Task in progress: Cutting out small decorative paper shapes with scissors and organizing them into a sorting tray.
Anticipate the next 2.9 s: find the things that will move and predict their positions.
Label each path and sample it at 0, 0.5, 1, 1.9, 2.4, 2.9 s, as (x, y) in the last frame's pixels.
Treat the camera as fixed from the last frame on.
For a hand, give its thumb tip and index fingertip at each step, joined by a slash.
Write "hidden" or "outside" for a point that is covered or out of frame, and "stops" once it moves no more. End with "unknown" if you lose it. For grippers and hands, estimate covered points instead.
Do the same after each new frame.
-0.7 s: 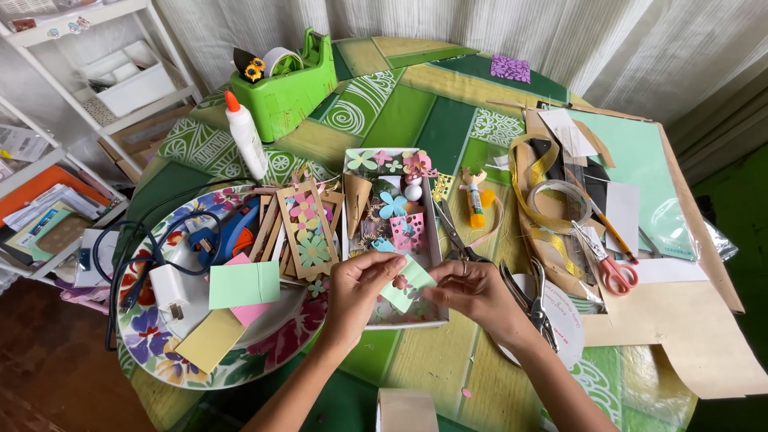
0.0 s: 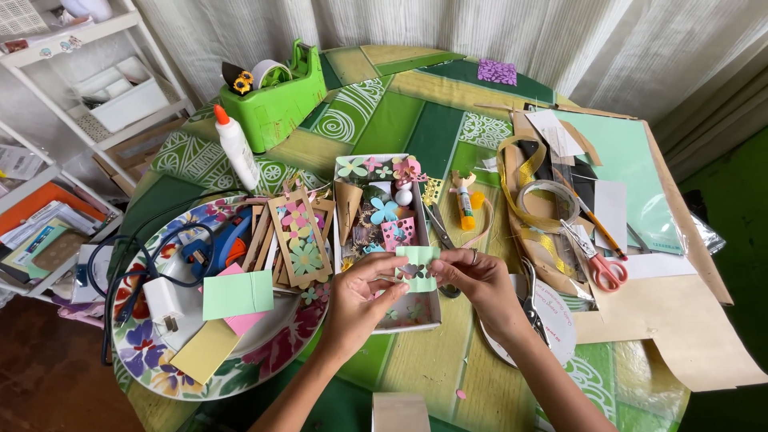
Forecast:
small mint green paper with flower cutouts: (418, 269) (418, 267) (408, 274) (417, 272) (405, 283) (380, 270)
left hand: (406, 288)/(408, 261) (406, 286)/(405, 257) (391, 274)/(395, 249) (400, 276)/(399, 264) (414, 288)/(414, 284) (388, 270)/(387, 264)
right hand: (435, 268)/(431, 263) (437, 258)/(434, 262) (413, 298)/(414, 288) (438, 264)/(436, 264) (420, 276)/(421, 273) (528, 267)/(530, 261)

